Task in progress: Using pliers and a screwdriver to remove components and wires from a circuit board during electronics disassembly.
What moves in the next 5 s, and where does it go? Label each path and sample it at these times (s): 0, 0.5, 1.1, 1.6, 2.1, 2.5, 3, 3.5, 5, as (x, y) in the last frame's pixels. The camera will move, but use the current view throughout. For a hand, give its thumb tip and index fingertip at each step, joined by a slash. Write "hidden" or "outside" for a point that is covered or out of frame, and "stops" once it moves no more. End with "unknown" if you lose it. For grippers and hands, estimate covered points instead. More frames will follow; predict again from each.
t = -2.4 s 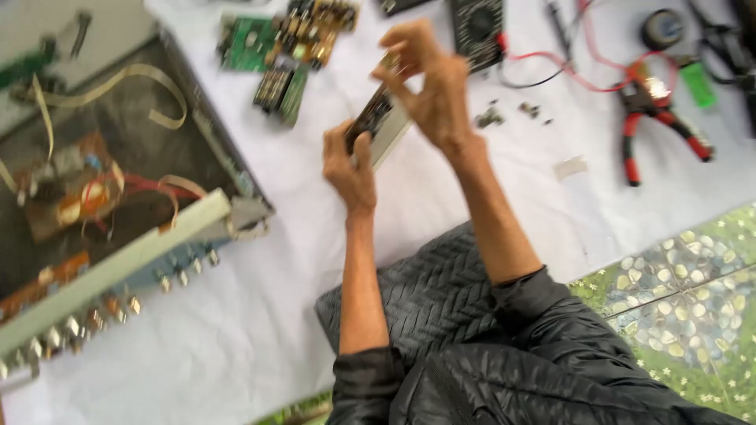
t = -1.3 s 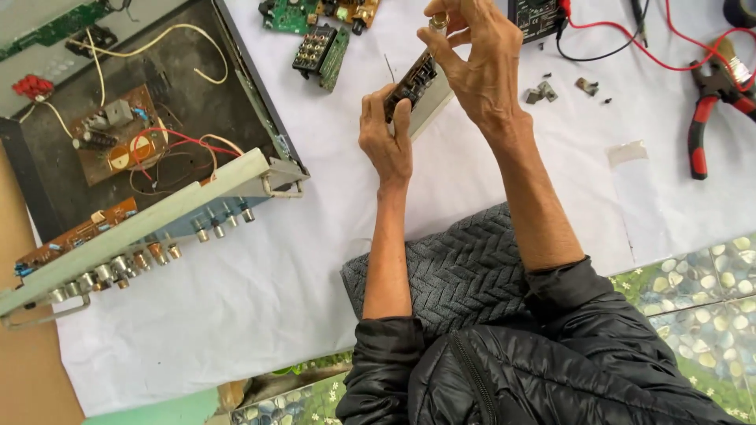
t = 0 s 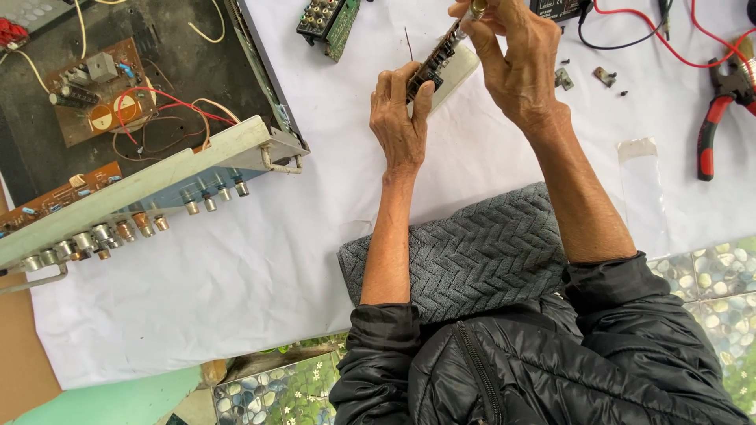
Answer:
clear-handled screwdriver: (471, 14) (473, 16) (460, 27) (464, 22) (462, 28) (476, 23) (479, 24) (479, 20) (471, 21)
right hand: (466, 13)/(465, 8) (457, 18)/(484, 2) (467, 8)/(459, 10) (455, 23)/(475, 10) (476, 6)/(483, 20) (478, 12)/(476, 9) (476, 15)/(483, 7) stops

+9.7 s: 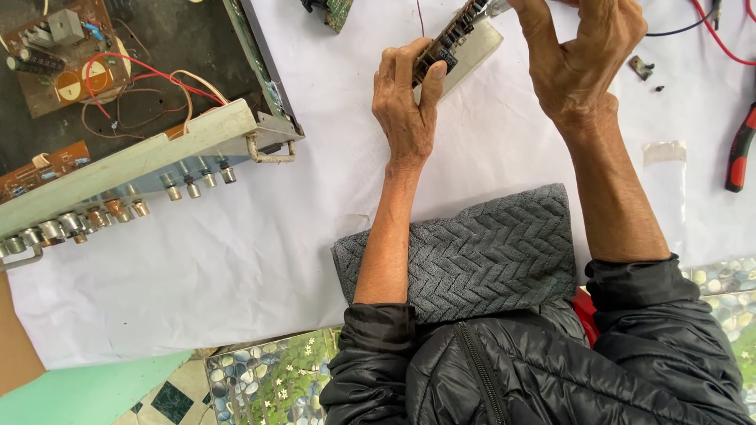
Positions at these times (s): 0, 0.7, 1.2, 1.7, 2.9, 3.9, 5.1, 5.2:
brown circuit board: (450, 39) (451, 41) (451, 40) (451, 38) (474, 30) stops
clear-handled screwdriver: hidden (502, 13) (493, 15) (487, 15) (540, 37) (543, 71) stops
aluminium heat sink: (471, 52) (472, 53) (471, 54) (467, 56) (493, 54) (532, 58) (516, 58) (516, 57)
left hand: (439, 65)/(433, 47) (441, 67)/(433, 49) (441, 66)/(433, 49) (441, 66)/(433, 48) (464, 79)/(452, 55) (456, 76)/(448, 54) stops

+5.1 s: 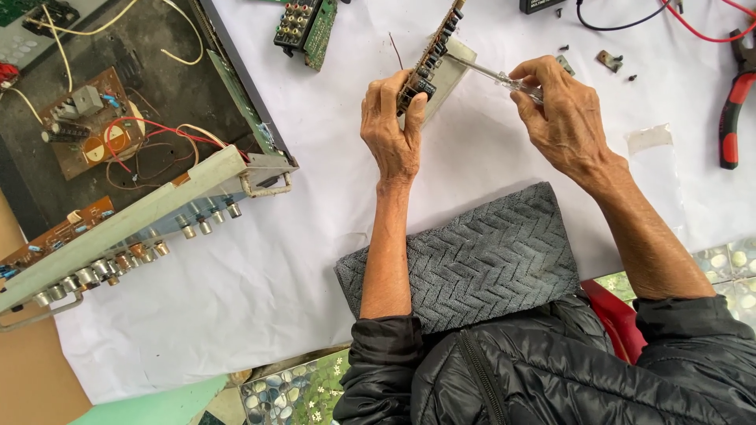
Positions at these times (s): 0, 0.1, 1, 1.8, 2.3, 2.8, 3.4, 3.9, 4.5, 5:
brown circuit board: (431, 57) (431, 57) (416, 56) (407, 55) (416, 64) (416, 75) (416, 79) (400, 67) (393, 62) (381, 64)
clear-handled screwdriver: (501, 78) (501, 78) (499, 78) (500, 129) (503, 136) stops
aluminium heat sink: (445, 80) (445, 80) (433, 86) (416, 117) stops
small dark screw: hidden hidden hidden hidden hidden hidden (450, 128) (452, 128) (453, 128) (511, 91)
left hand: (418, 96)/(411, 75) (418, 96)/(411, 75) (399, 93)/(396, 75) (364, 86)/(379, 99) (363, 84)/(372, 111) (361, 85)/(363, 119) (364, 85)/(368, 117) (346, 87)/(356, 121) (338, 88)/(355, 112) (326, 93)/(348, 97)
right hand: (515, 95)/(518, 78) (516, 95)/(518, 78) (510, 97)/(513, 80) (523, 131)/(519, 121) (469, 72)/(463, 66) (465, 71)/(457, 82) (464, 74)/(457, 81) (463, 123)/(465, 122) (458, 124)/(465, 122) (516, 89)/(517, 86)

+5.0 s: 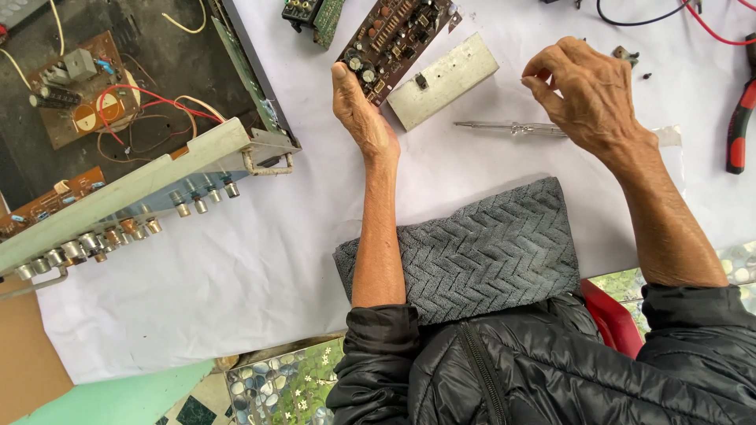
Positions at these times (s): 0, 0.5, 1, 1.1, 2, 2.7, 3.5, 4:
brown circuit board: (396, 42) (398, 42) (400, 41) (401, 42) (405, 43) (399, 32) (427, 7) (405, 66)
left hand: (337, 69)/(359, 76) (338, 69)/(361, 74) (339, 66)/(363, 81) (339, 66)/(365, 75) (334, 75)/(355, 52) (330, 72)/(359, 42) (360, 72)/(386, 38) (384, 61)/(390, 49)
right hand: (530, 79)/(531, 77) (513, 55)/(511, 55) (493, 47)/(487, 37) (482, 38)/(487, 25) (474, 26)/(483, 36) (470, 20)/(469, 6) outside outside

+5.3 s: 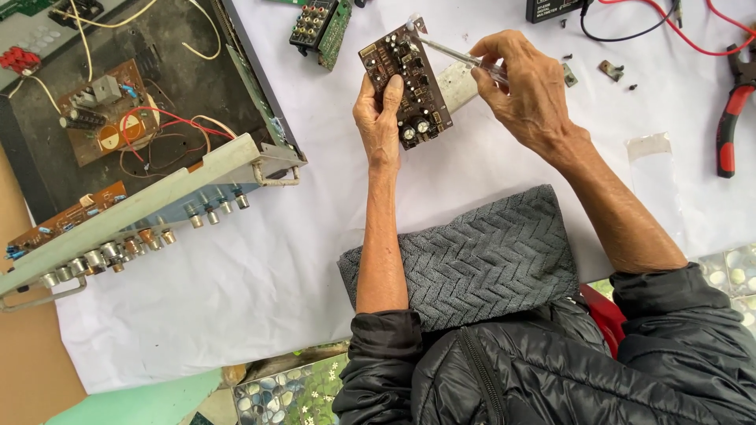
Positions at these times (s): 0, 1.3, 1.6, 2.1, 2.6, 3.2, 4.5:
clear-handled screwdriver: (465, 58) (458, 59) (455, 61) (536, 129) stops
red and black pliers: (744, 86) (744, 86) (744, 86) (744, 86) outside outside (510, 64)
right hand: (481, 65)/(482, 54) (469, 67)/(470, 59) (468, 73)/(465, 66) (568, 128)/(573, 110) (703, 130)/outside outside (545, 90)/(537, 91)

